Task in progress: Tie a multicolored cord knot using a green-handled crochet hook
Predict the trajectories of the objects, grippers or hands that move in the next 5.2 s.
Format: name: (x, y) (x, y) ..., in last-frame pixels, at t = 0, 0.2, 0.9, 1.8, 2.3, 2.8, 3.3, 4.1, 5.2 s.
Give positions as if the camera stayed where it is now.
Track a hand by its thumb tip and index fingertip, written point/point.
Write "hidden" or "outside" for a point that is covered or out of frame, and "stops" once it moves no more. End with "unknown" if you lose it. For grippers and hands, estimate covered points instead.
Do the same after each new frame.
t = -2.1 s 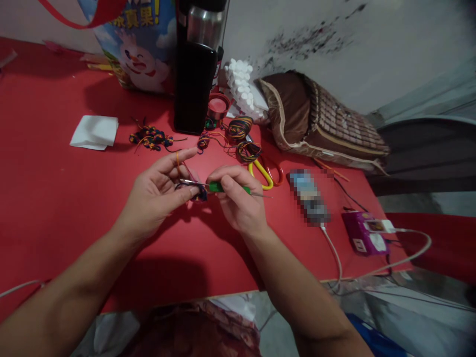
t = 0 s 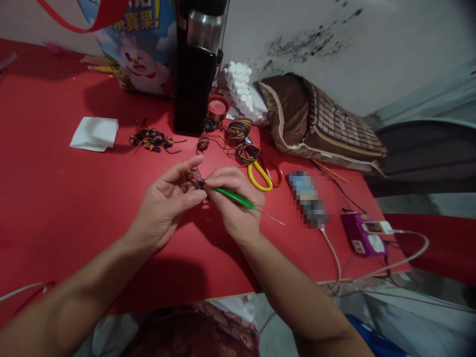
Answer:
green-handled crochet hook: (233, 196) (230, 193) (227, 192) (225, 192) (226, 192) (226, 193) (230, 194) (223, 191) (228, 189)
multicolored cord knot: (200, 186) (199, 188) (197, 189) (199, 189) (200, 190) (196, 192) (191, 189) (190, 189) (199, 189)
left hand: (210, 192)/(202, 159) (206, 190)/(198, 154) (204, 190)/(197, 154) (198, 190)/(196, 158) (203, 191)/(196, 158) (202, 187)/(196, 156) (198, 185)/(192, 150) (199, 183)/(189, 144) (200, 185)/(195, 156)
right hand: (205, 187)/(204, 186) (205, 189)/(202, 184) (211, 185)/(205, 180) (205, 188)/(210, 188) (208, 188)/(209, 186) (214, 188)/(210, 181) (215, 185)/(211, 183) (206, 186)/(204, 180) (207, 186)/(212, 180)

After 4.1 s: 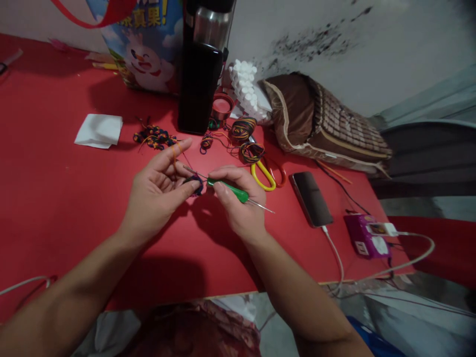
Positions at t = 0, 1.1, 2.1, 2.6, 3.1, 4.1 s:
left hand: (203, 181)/(195, 142) (205, 183)/(199, 154) (209, 192)/(204, 154) (206, 186)/(201, 157) stops
right hand: (211, 184)/(209, 178) (211, 184)/(216, 178) (202, 191)/(209, 178) (203, 186)/(210, 177) stops

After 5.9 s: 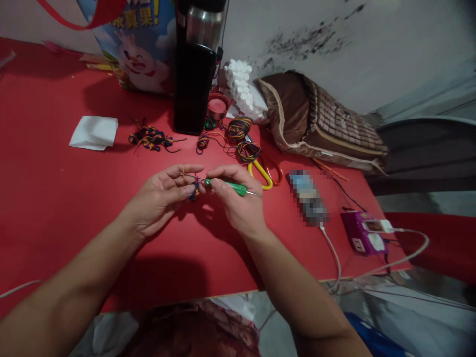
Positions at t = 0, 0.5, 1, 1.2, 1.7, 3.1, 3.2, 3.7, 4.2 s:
multicolored cord knot: (195, 190) (197, 186) (204, 186) (203, 191) (202, 193) (193, 188) stops
left hand: (204, 187)/(201, 168) (204, 186)/(194, 155) (202, 185)/(202, 181) (197, 180)/(197, 184) (186, 181)/(187, 184) (208, 198)/(195, 189) (207, 195)/(192, 189) (208, 196)/(186, 186) (207, 191)/(185, 187)
right hand: (208, 180)/(209, 174) (205, 181)/(204, 175) (209, 184)/(214, 178) (206, 185)/(209, 181) (205, 189)/(212, 188) (205, 184)/(200, 183) (206, 182)/(202, 182) (203, 180)/(198, 178) (200, 183)/(199, 176)

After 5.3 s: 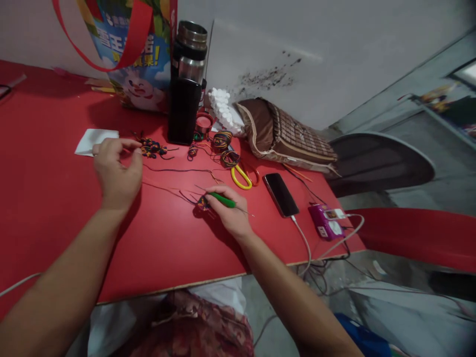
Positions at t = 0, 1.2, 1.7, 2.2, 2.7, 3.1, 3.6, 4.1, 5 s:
green-handled crochet hook: (222, 198) (221, 196) (218, 204) (219, 212) (196, 212) (195, 210) (190, 211) (190, 212) (186, 213)
multicolored cord knot: (202, 203) (204, 201) (202, 200) (205, 195) (202, 200) (207, 199) (205, 194) (203, 190) (205, 197)
left hand: (151, 156)/(145, 148) (205, 195)/(202, 192) (202, 196)/(201, 194) (208, 189)/(201, 188) (205, 189)/(198, 192) (205, 193)/(200, 191) (204, 190)/(195, 191) stops
right hand: (206, 194)/(205, 191) (207, 194)/(204, 187) (206, 199)/(202, 192) (206, 204)/(204, 194) (217, 193)/(212, 180) (207, 204)/(206, 191) (210, 201)/(210, 182) (200, 206)/(208, 182) (203, 201)/(206, 185)

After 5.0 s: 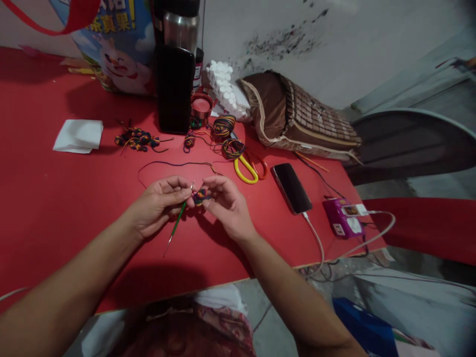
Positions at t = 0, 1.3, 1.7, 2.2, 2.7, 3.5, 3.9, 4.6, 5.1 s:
green-handled crochet hook: (178, 218) (218, 196) (216, 200) (212, 202) (210, 202) (210, 204) (218, 197) stops
multicolored cord knot: (201, 197) (197, 196) (192, 199) (192, 194) (191, 197) (187, 194) (187, 190) (184, 188) (184, 186)
left hand: (198, 193)/(190, 189) (182, 187)/(191, 189) (173, 189)/(188, 195) (194, 190)/(190, 182) (200, 190)/(191, 184) (198, 187)/(191, 181) (194, 185)/(191, 174) (191, 181)/(188, 173) (191, 183)/(188, 169)
right hand: (200, 201)/(203, 182) (200, 190)/(195, 182) (199, 194)/(196, 188) (199, 197)/(192, 184) (199, 197)/(189, 186) (196, 198)/(188, 191) (202, 192)/(199, 185) (203, 192)/(200, 186) (201, 196)/(194, 188)

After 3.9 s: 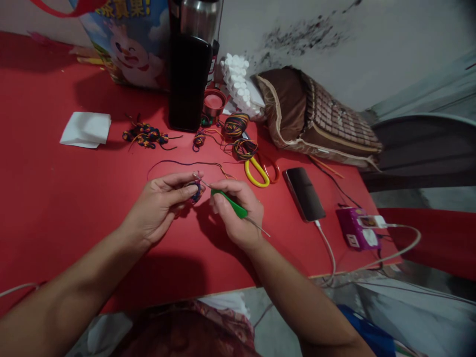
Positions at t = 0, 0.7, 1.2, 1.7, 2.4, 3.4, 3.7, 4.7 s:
green-handled crochet hook: (230, 202) (232, 204) (231, 206) (232, 208) (218, 209) (235, 198) (242, 202) (249, 204)
multicolored cord knot: (196, 192) (194, 190) (194, 188) (196, 193) (198, 196) (191, 193) (187, 196) (178, 203)
left hand: (205, 188)/(201, 175) (202, 184)/(197, 174) (202, 186)/(199, 170) (204, 189)/(199, 168) (207, 188)/(198, 168) (202, 186)/(198, 166) (199, 190)/(199, 170) (191, 198)/(202, 183)
right hand: (214, 195)/(210, 187) (215, 196)/(211, 188) (213, 199)/(206, 192) (213, 201)/(202, 195) (203, 203)/(193, 191) (223, 199)/(215, 180) (228, 204)/(219, 187) (237, 206)/(227, 192)

